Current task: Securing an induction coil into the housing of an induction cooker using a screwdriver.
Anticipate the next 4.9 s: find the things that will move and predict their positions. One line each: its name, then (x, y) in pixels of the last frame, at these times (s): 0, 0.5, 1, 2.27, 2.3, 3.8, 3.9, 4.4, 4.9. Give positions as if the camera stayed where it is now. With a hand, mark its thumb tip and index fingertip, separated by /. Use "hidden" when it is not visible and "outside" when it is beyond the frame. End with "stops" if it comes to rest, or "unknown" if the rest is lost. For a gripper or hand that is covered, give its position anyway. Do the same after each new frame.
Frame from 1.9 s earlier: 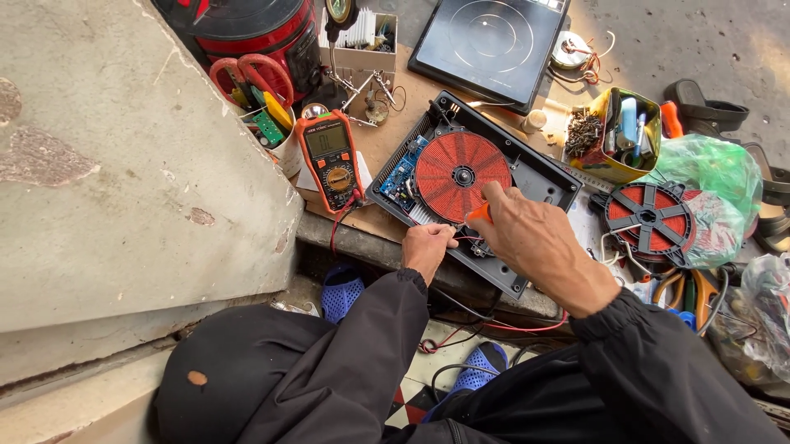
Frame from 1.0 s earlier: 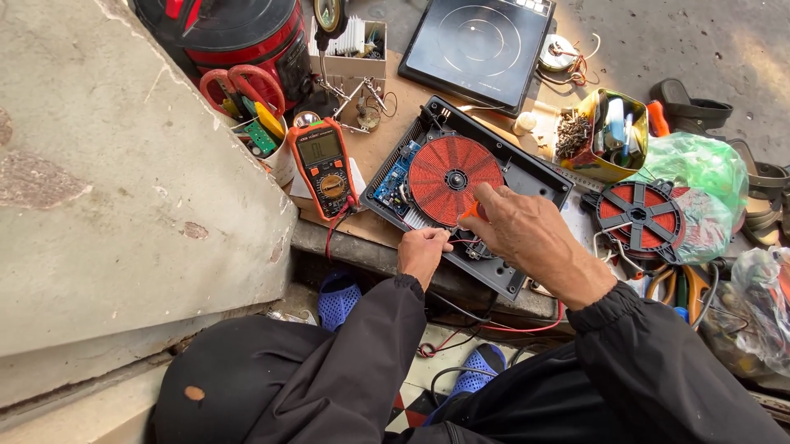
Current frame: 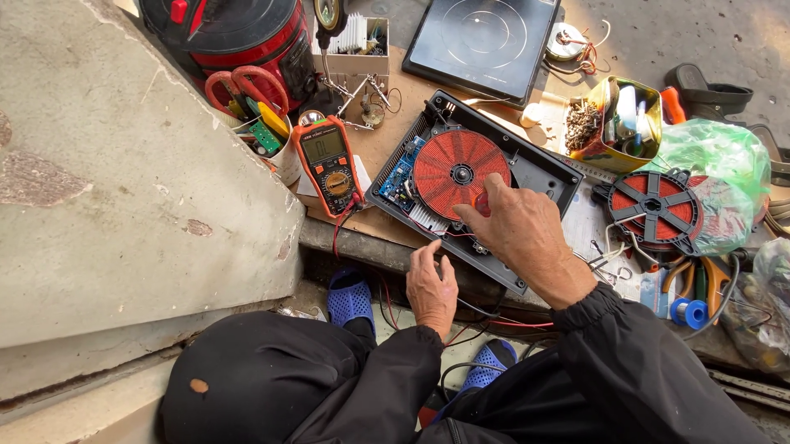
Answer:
orange-handled screwdriver: (481, 205) (496, 177) (695, 171) (657, 180) (657, 180) (656, 189) (656, 189) (657, 192) (682, 208)
left hand: (445, 259)/(439, 242) (443, 230)/(437, 225) (437, 221)/(435, 217) (409, 229)/(409, 211) (406, 226)/(403, 209) (401, 191)/(396, 191) (399, 190)/(392, 191) (445, 225)/(449, 213) (444, 217)/(441, 215)
right hand: (456, 209)/(491, 207) (481, 177)/(504, 182) (729, 154)/(753, 166) (689, 160)/(712, 172) (690, 161)/(713, 172) (681, 166)/(711, 186) (682, 167)/(711, 185) (686, 167)/(713, 196) (714, 181)/(747, 215)

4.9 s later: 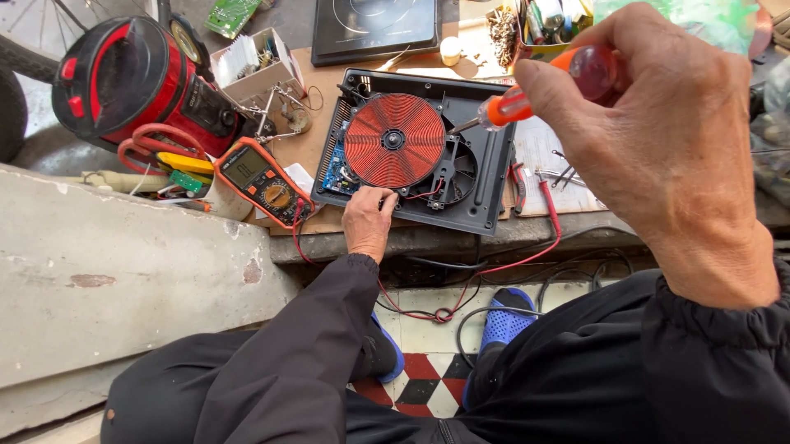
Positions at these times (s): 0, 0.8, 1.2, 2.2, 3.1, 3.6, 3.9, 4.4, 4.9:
orange-handled screwdriver: (516, 105) (395, 171) (389, 175) (378, 175) stops
left hand: (393, 197)/(389, 196) (397, 207)/(395, 203) (402, 203)/(402, 205) (397, 202)/(401, 204) (400, 179)/(396, 182) (407, 178)/(398, 168) (408, 183)/(402, 178) (406, 183)/(403, 170) (400, 174)/(391, 166)
right hand: (531, 62)/(581, 83) (380, 168)/(409, 142) (374, 168)/(403, 147) (382, 176)/(373, 162) (361, 183)/(385, 163) (375, 162)/(384, 150) (379, 173)/(371, 170) (377, 165)/(374, 170) (374, 162)/(381, 154)

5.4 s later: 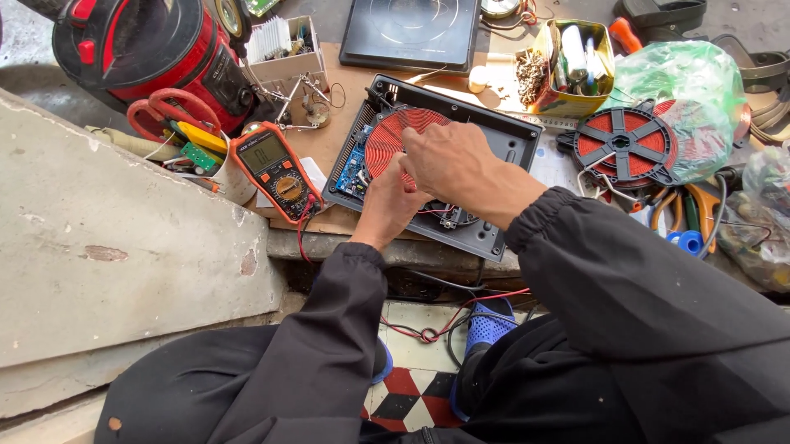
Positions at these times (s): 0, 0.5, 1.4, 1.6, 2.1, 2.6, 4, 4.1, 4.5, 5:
orange-handled screwdriver: (409, 180) (410, 188) (421, 183) (463, 136) (573, 194) (462, 187) (469, 191) (468, 192) (468, 193) (475, 197)
left hand: (434, 190)/(423, 179) (428, 192)/(421, 188) (419, 210)/(415, 207) (419, 205)/(412, 209) (384, 219)/(384, 207) (405, 217)/(403, 209) (407, 217)/(404, 216) (403, 216)/(401, 213) (405, 216)/(401, 224) (409, 218)/(404, 224)
right hand: (413, 155)/(421, 148) (410, 164)/(402, 151) (437, 172)/(421, 172) (476, 136)/(458, 128) (545, 207)/(548, 199) (439, 201)/(447, 193) (447, 193)/(451, 189) (447, 195)/(451, 191) (447, 197)/(451, 191) (454, 195)/(459, 195)

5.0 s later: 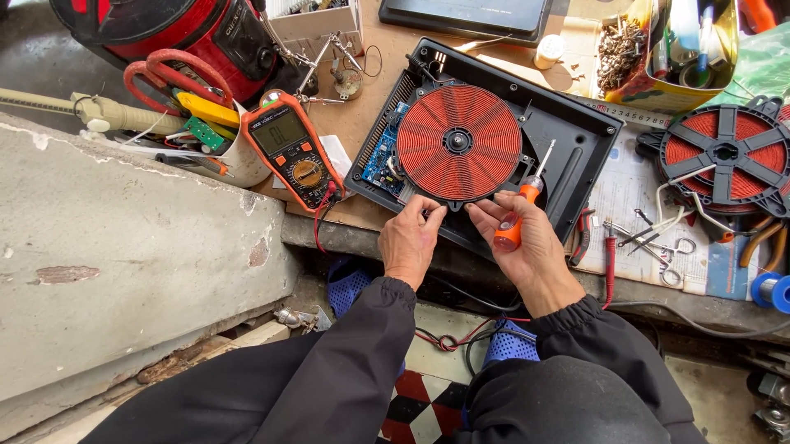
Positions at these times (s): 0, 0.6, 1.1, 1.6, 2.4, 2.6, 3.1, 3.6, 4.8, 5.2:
orange-handled screwdriver: (526, 197) (524, 196) (570, 204) (544, 291) (540, 320) (538, 321) (527, 321) (521, 326) (539, 319) (535, 322)
left hand: (443, 211)/(437, 217) (439, 202)/(428, 206) (387, 207)/(394, 188) (423, 246)/(427, 250) (455, 254)/(461, 253) (457, 249)/(464, 245) (444, 242)/(458, 239) (447, 243)/(462, 243) (457, 243)/(473, 234) (455, 240)/(468, 238)
right hand: (501, 194)/(506, 191) (496, 199)/(502, 192) (569, 233)/(567, 200) (564, 315)/(574, 297) (564, 342)/(566, 325) (559, 342)/(561, 325) (545, 348)/(552, 330) (530, 358)/(539, 339) (547, 353)/(562, 335) (538, 355)/(555, 337)

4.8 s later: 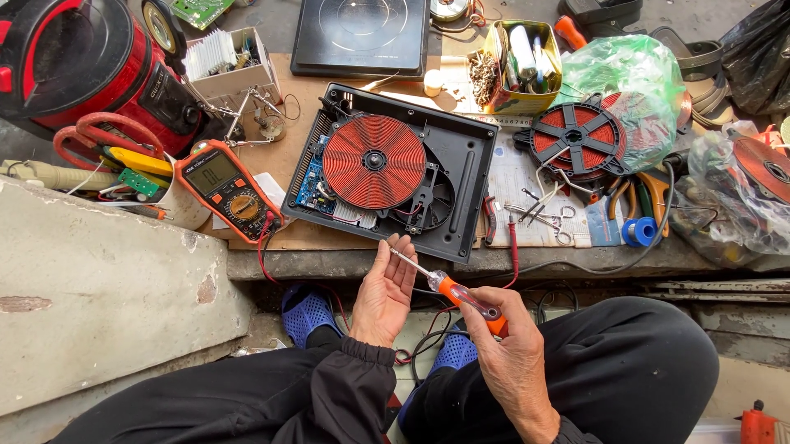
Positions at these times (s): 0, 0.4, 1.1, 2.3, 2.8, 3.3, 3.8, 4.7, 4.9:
orange-handled screwdriver: (451, 289) (447, 291) (446, 293) (410, 248) (406, 241) (381, 216) (366, 178) stops
left hand: (379, 248)/(393, 239) (377, 246)/(389, 243) (381, 247)/(392, 247) (374, 233)/(389, 219) (378, 231)/(391, 217) (377, 227)/(389, 215) (372, 210)/(355, 178) (383, 202)/(371, 177) (381, 198)/(373, 178)
right hand: (463, 315)/(470, 297) (456, 318)/(464, 298) (455, 319)/(463, 298) (425, 269)/(429, 244) (421, 263)/(423, 239) (376, 224)/(386, 202) (348, 186)/(378, 178) (351, 189)/(374, 177) (355, 194)/(361, 177)

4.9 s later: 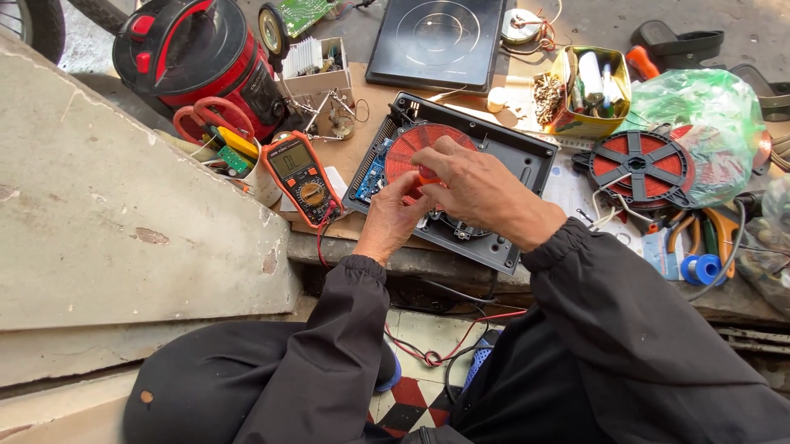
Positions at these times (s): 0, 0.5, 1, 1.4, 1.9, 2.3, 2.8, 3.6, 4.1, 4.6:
left hand: (439, 197)/(433, 179) (440, 197)/(431, 181) (435, 200)/(436, 185) (437, 204)/(436, 194) (441, 204)/(434, 176) (445, 210)/(433, 172) (439, 204)/(431, 182) (437, 213)/(425, 176) (418, 241)/(408, 244) (422, 241)/(419, 243)
right hand: (421, 187)/(427, 173) (414, 188)/(438, 179) (418, 189)/(422, 175) (423, 191)/(427, 176) (411, 183)/(441, 177) (413, 186)/(442, 178) (412, 184)/(444, 175) (417, 197)/(430, 175) (428, 193)/(437, 174) (421, 192)/(438, 175)

